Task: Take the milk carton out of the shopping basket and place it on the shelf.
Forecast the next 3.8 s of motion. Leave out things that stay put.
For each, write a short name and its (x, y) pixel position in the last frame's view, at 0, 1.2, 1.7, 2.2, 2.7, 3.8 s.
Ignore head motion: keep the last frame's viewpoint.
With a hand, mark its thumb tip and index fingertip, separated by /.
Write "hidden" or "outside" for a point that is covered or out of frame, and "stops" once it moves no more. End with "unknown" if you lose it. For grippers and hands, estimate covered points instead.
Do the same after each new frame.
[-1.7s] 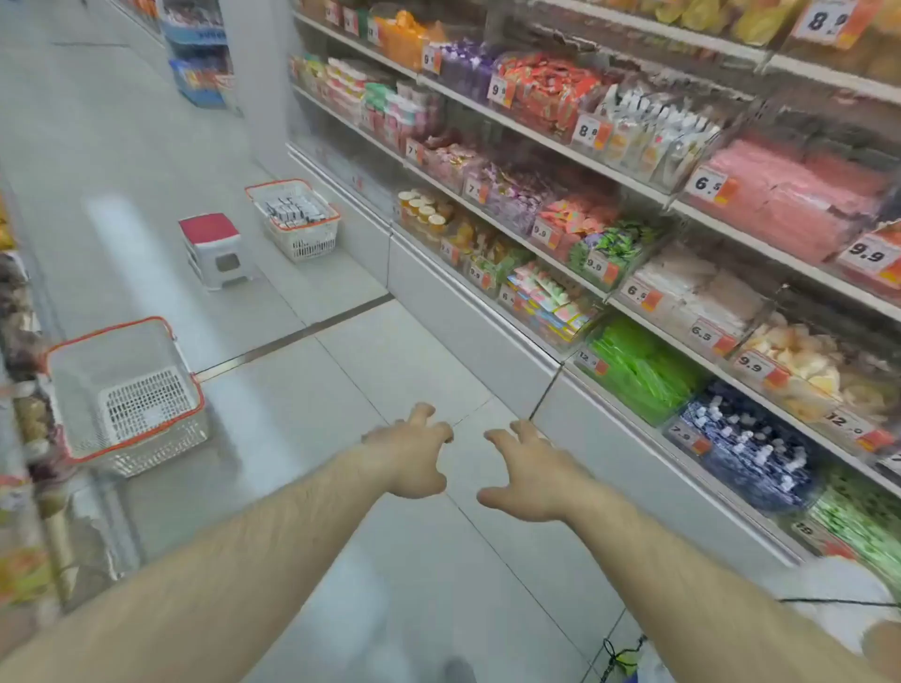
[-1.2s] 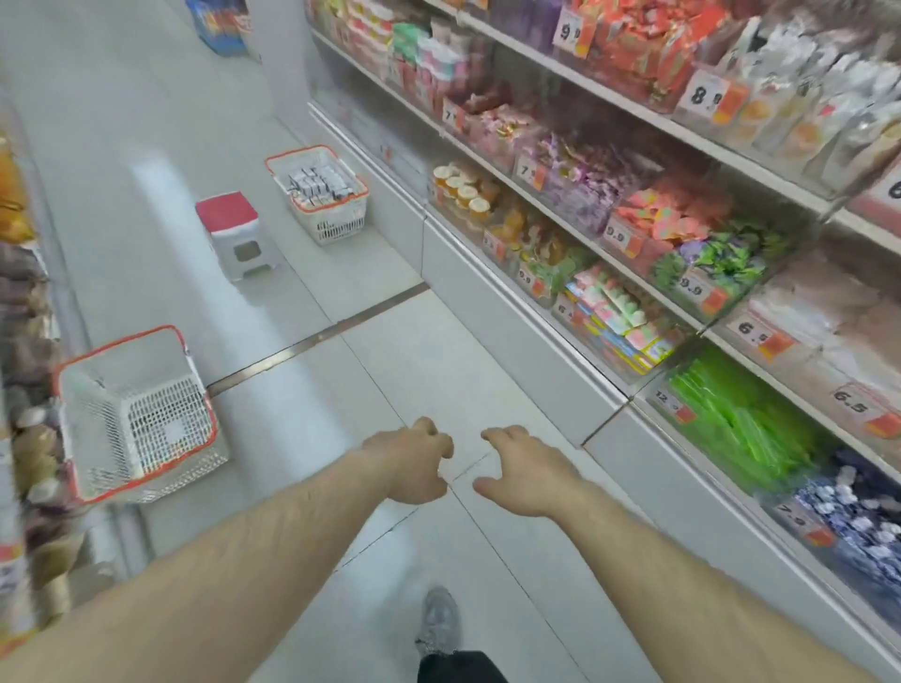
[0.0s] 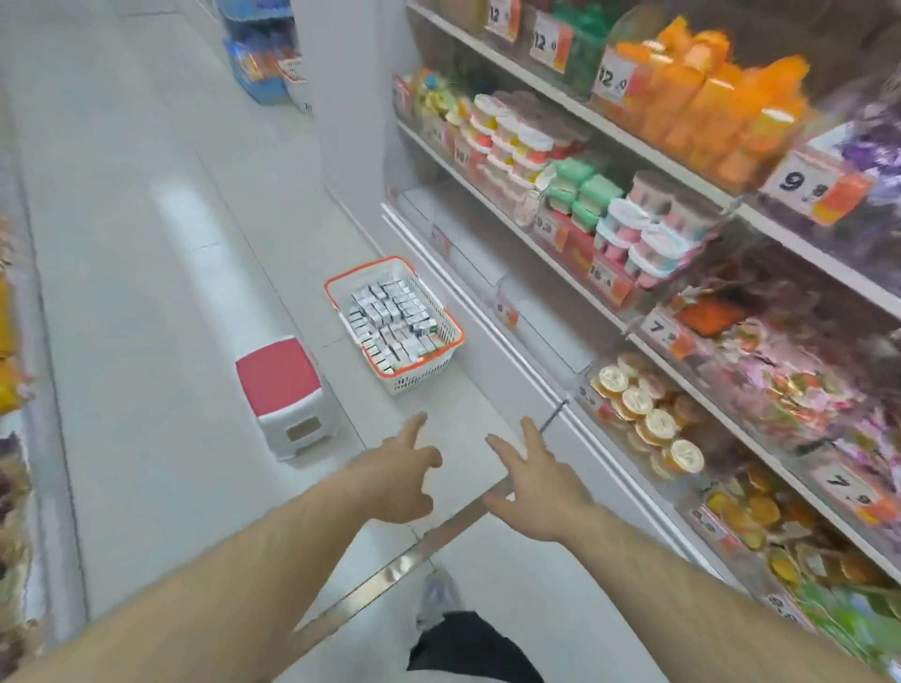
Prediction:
clear plastic shelf bin: (427, 214) (427, 214) (427, 214) (432, 200) (414, 195) (398, 202)
left hand: (427, 494)/(438, 455) (354, 238)/(366, 241) (407, 216)/(419, 208) (429, 227)/(425, 226) (417, 224)/(415, 225) (440, 255)/(454, 230)
right hand: (483, 495)/(490, 435) (388, 256)/(414, 253) (416, 229)/(442, 232) (450, 257)/(460, 261) (439, 254)/(448, 260) (492, 295)/(514, 295)

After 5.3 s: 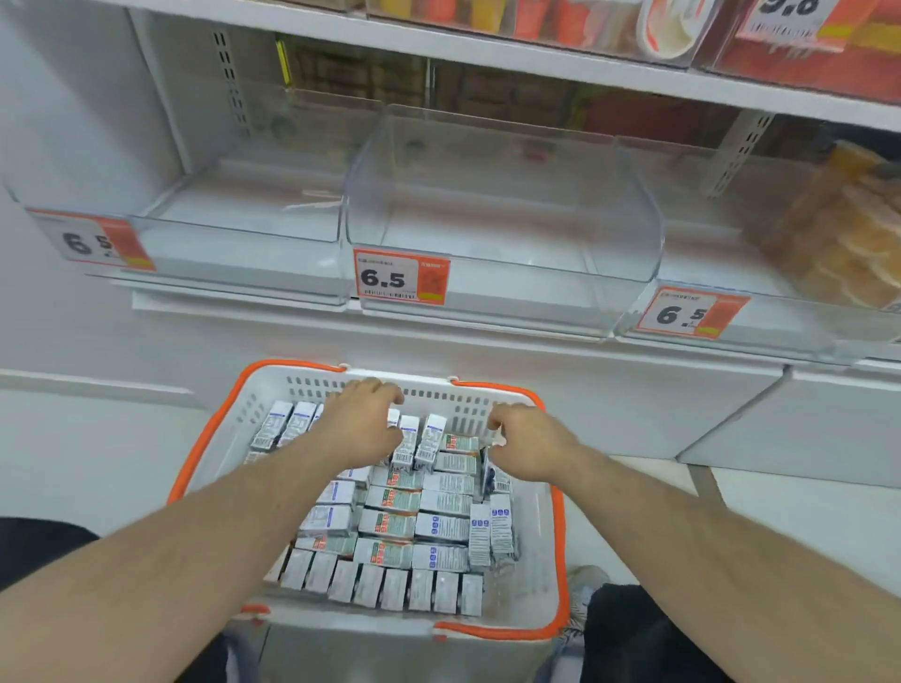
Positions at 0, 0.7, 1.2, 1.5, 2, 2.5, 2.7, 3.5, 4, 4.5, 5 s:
white and purple drink carton: (369, 448) (335, 473) (363, 446) (393, 390) (415, 416) (418, 380) (423, 382) (576, 308) (602, 337) (617, 327) (648, 295)
bunch of white and purple drink cartons: (491, 531) (497, 518) (487, 488) (497, 388) (484, 344) (500, 302) (505, 304) (780, 176) (663, 267) (660, 273) (658, 273)
left hand: (396, 427)/(401, 394) (379, 468)/(352, 442) (371, 411)/(380, 436) (406, 356)/(426, 367) (484, 391)/(499, 353) (483, 354)/(494, 269) (493, 354)/(507, 264) (628, 256)/(633, 234) (641, 284)/(637, 260) (642, 253)/(650, 249) (614, 206)/(646, 222)
right hand: (494, 445)/(492, 425) (449, 561)/(483, 497) (467, 478)/(474, 466) (498, 386)/(484, 362) (487, 357)/(466, 281) (473, 363)/(484, 236) (482, 350)/(491, 262) (752, 187)/(801, 147) (668, 286)/(644, 267) (661, 248)/(649, 272) (629, 293)/(624, 226)

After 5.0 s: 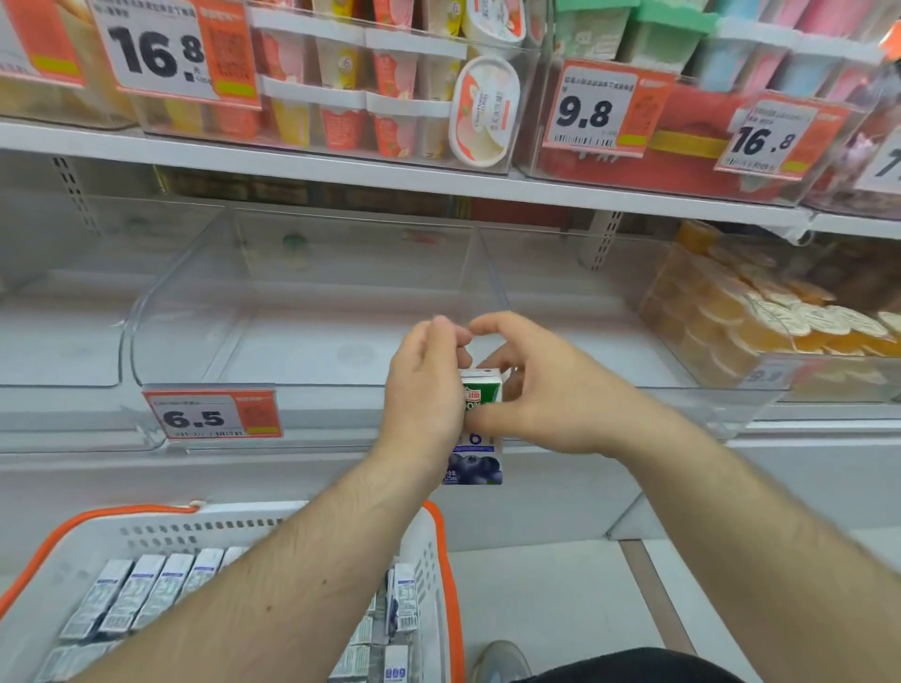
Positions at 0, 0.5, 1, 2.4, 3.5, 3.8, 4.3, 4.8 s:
white and purple drink carton: (476, 430) (589, 363) (575, 379) hidden hidden (577, 378) stops
pair of white and purple drink cartons: hidden hidden hidden (182, 576) (253, 605) (227, 569) (256, 616) (264, 653)
bunch of white and purple drink cartons: hidden hidden hidden (274, 580) (330, 638) (334, 556) (350, 492) (296, 505)
left hand: (438, 323)/(473, 339) (517, 371)/(508, 351) (517, 374)/(507, 351) (214, 616)/(208, 571) (266, 604)/(274, 561) (227, 515)/(243, 520) (306, 517)/(340, 528) (334, 598)/(357, 552)
right hand: (465, 422)/(457, 341) (608, 368)/(592, 351) (582, 375)/(567, 374) (247, 621)/(301, 548) (315, 650)/(329, 561) (317, 559)/(326, 543) (324, 488)/(344, 454) (311, 563)/(298, 423)

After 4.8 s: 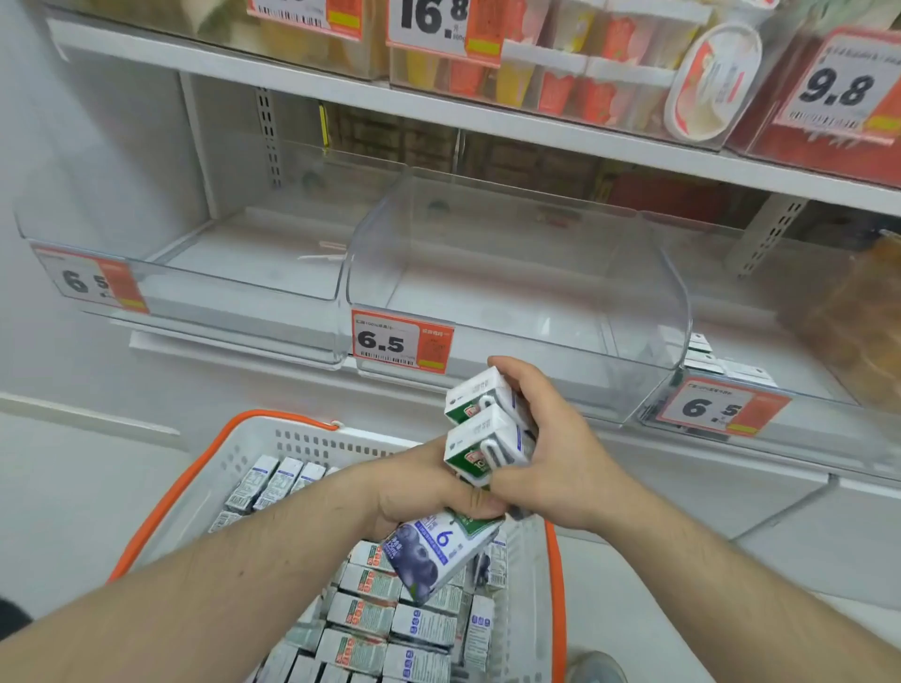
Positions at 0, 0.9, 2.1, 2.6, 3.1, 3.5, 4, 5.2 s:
pair of white and purple drink cartons: (439, 546) (362, 436) (608, 477) (680, 451) (676, 443) (675, 442) (678, 440) (701, 404)
bunch of white and purple drink cartons: (487, 427) (506, 439) (726, 339) (842, 342) (749, 342) (740, 352) stops
left hand: (502, 519)/(524, 484) (478, 450)/(494, 381) (668, 414)/(672, 382) (738, 386)/(665, 344) (726, 384)/(665, 347) (721, 385)/(663, 346) (726, 385)/(661, 347) (679, 313)/(706, 348)
right hand: (493, 480)/(480, 360) (485, 396)/(460, 422) (672, 379)/(708, 296) (796, 362)/(824, 303) (758, 366)/(711, 349) (678, 327)/(681, 343) (772, 370)/(768, 381) (707, 397)/(696, 370)

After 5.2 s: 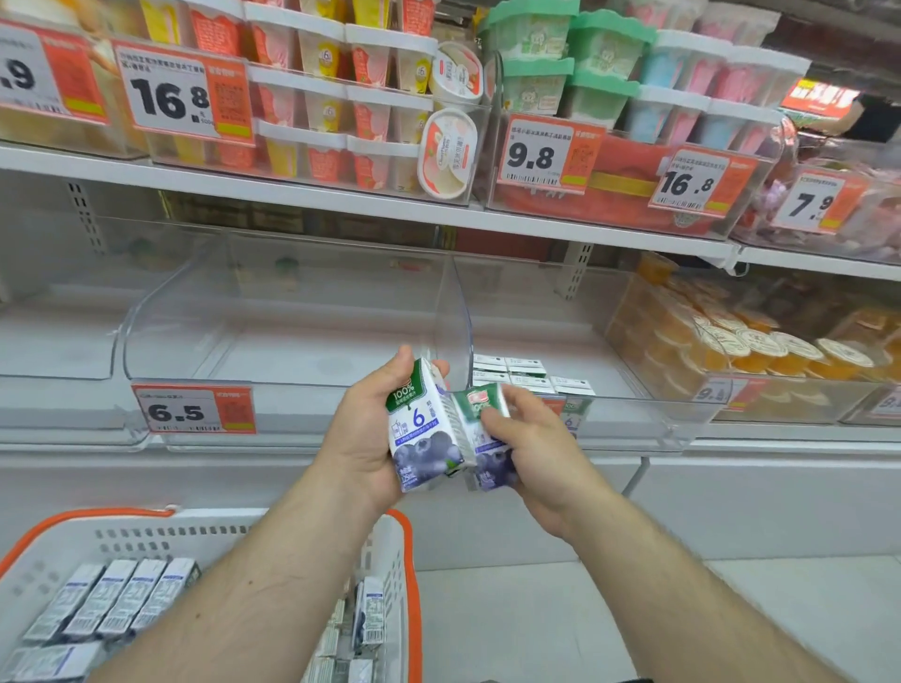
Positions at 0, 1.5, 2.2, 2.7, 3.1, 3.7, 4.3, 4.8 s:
pair of white and purple drink cartons: (427, 427) (486, 473) (505, 441) (614, 406) (605, 420) stops
white and purple drink carton: hidden hidden hidden hidden hidden outside (13, 682) (26, 674)
left hand: (421, 348)/(453, 374) (514, 396)/(493, 380) (463, 335)/(497, 354) (492, 434)/(510, 376) (490, 435)/(507, 377) (312, 502)/(325, 493) (80, 652)/(95, 624) (83, 648)/(29, 664)
right hand: (476, 415)/(471, 392) (548, 319)/(546, 378) (477, 439)/(497, 376) (604, 374)/(611, 379) (585, 335)/(607, 369) (327, 455)/(340, 479) outside/(181, 646) outside/(190, 661)

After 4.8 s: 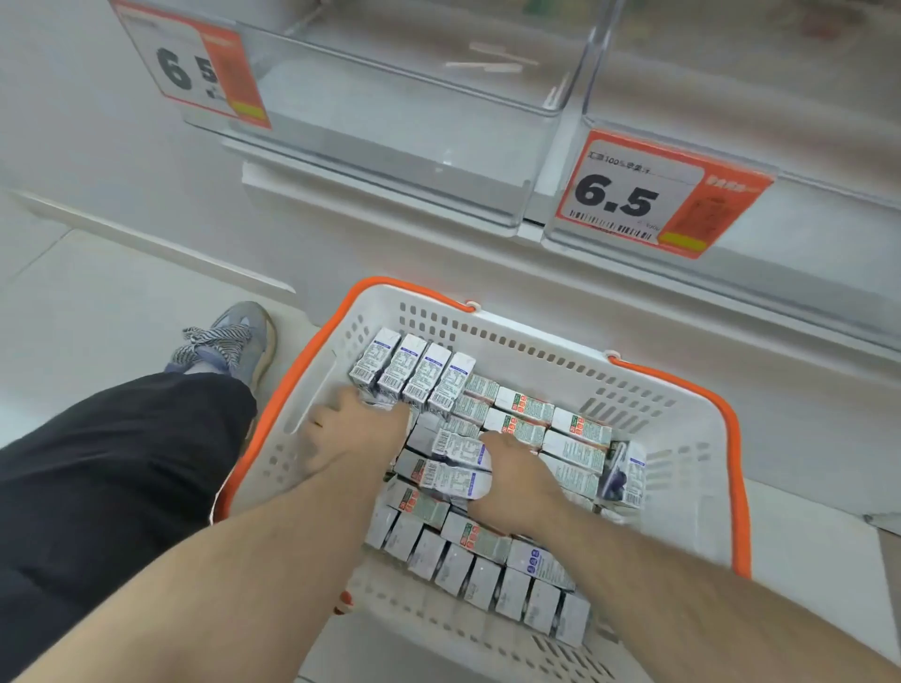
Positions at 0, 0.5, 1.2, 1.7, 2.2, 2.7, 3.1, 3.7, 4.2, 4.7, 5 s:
pair of white and purple drink cartons: (458, 465) (547, 494) (666, 499) (898, 535) outside outside hidden outside outside outside outside
white and purple drink carton: (369, 411) (392, 428) (570, 478) (608, 561) (608, 561) (608, 561) hidden hidden hidden hidden hidden
left hand: (398, 404)/(354, 395) (417, 444)/(355, 411) (573, 507)/(558, 438) (818, 554)/(878, 424) outside outside outside outside outside outside outside
right hand: (465, 499)/(473, 448) (559, 536)/(564, 458) (678, 540)/(668, 458) (893, 594)/(873, 475) outside outside unknown

